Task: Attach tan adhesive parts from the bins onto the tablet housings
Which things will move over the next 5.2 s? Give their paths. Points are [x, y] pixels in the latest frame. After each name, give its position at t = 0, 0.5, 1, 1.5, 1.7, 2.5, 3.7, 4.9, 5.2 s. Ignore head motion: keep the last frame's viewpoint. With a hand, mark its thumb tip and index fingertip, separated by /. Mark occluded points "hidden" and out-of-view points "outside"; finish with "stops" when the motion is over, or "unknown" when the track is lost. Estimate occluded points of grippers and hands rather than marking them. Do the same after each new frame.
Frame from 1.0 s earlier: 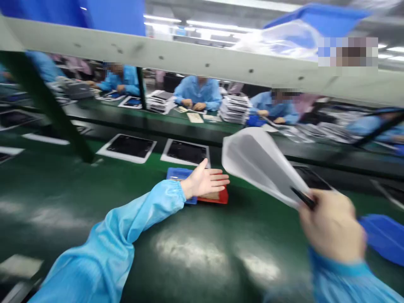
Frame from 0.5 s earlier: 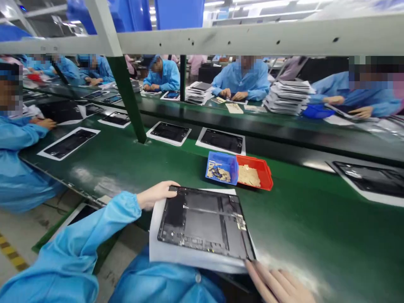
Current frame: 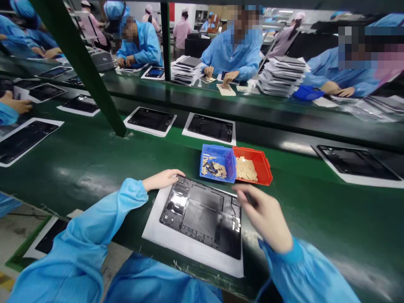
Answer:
black tablet housing on white sheet: [202, 215] [199, 222] [197, 225] stops
black tweezers: [249, 198] [214, 155] [245, 166] [283, 172] [289, 170] [275, 164] [370, 205] [250, 228] [249, 217]
small tan adhesive part with wire: hidden hidden [223, 165] [257, 167] [264, 167] [257, 164] [307, 195] [199, 192] [199, 195]
left hand: [179, 180]/[185, 177] [176, 177]/[184, 181] [215, 162]/[219, 159] [256, 170]/[256, 170] [262, 167]/[259, 169] [257, 164]/[255, 165] [246, 158]/[246, 162] [195, 187]/[193, 193] [194, 191]/[192, 196]
right hand: [236, 193]/[231, 191] [210, 162]/[213, 163] [229, 166]/[230, 162] [264, 167]/[258, 169] [270, 163]/[259, 165] [264, 167]/[255, 168] [325, 194]/[335, 182] [225, 210]/[226, 199] [231, 207]/[222, 198]

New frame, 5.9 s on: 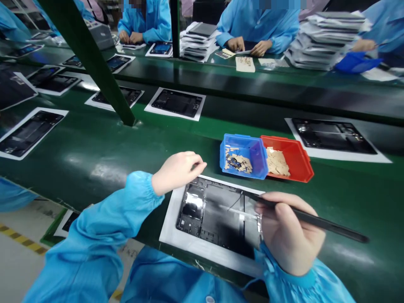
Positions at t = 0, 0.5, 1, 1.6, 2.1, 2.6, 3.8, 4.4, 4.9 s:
black tweezers: [304, 216] [245, 180] [242, 186] [226, 185] [225, 183] [226, 184] [231, 186] [230, 185] [197, 198]
small tan adhesive part with wire: [241, 195] [211, 179] [209, 184] [205, 187] stops
left hand: [204, 166]/[199, 172] [203, 179]/[200, 182] [200, 179]/[200, 183] [189, 180]/[189, 184] [189, 180]/[189, 185] [189, 180]/[189, 185] [193, 186]/[198, 181] [193, 186]/[200, 182] [189, 184]/[196, 180]
right hand: [273, 200]/[265, 196] [234, 173]/[229, 174] [230, 178]/[226, 179] [210, 180]/[210, 185] [209, 178]/[209, 183] [209, 179]/[210, 182] [214, 180]/[214, 185] [213, 179]/[214, 185] [196, 192]/[203, 195]

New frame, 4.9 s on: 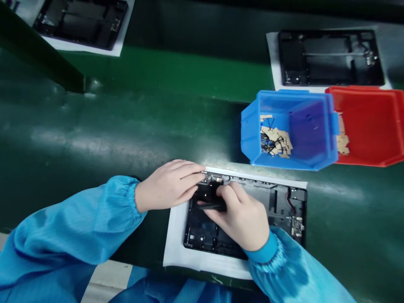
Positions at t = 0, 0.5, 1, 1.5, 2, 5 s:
black tablet housing on white sheet: [245, 217] [245, 217] [251, 225] [264, 241] [182, 11] outside
black tweezers: [211, 206] [222, 211] [306, 202] [333, 207] [373, 133] hidden
left hand: [197, 186]/[207, 176] [206, 210]/[209, 178] [206, 200]/[214, 183] [226, 186]/[223, 185] outside unknown
right hand: [210, 198]/[220, 198] [220, 187]/[220, 189] [305, 196]/[299, 183] [332, 205]/[321, 205] [359, 134]/[338, 121] unknown

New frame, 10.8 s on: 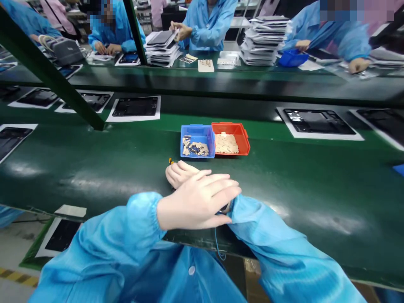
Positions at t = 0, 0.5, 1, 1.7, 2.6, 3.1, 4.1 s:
black tweezers: hidden hidden hidden [164, 190] [199, 145] [206, 137] [189, 150]
small tan adhesive part with wire: [170, 161] [170, 167] [170, 151] [158, 159] [168, 137] [182, 135] [165, 149]
left hand: [232, 216]/[237, 195] [209, 206]/[216, 195] [212, 187]/[231, 182] [227, 233]/[232, 227] [197, 231]/[211, 231] [206, 199]/[194, 193] [195, 208]/[192, 194]
right hand: [170, 175]/[167, 178] [175, 170]/[180, 173] [176, 161]/[176, 163] [159, 171]/[159, 171] [180, 141]/[175, 138] [196, 129]/[189, 132] [182, 138]/[178, 145]

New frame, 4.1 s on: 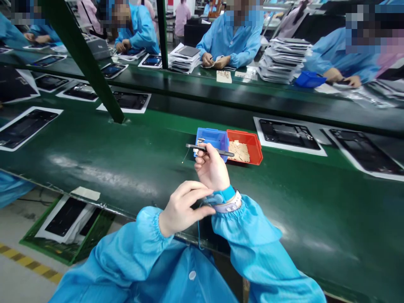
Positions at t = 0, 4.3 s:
black tweezers: [211, 151] [385, 222]
black tablet housing on white sheet: [366, 152] [326, 166]
left hand: [213, 205]/[211, 192] [167, 218]/[176, 214]
right hand: [207, 139]/[200, 145] [359, 209]/[352, 193]

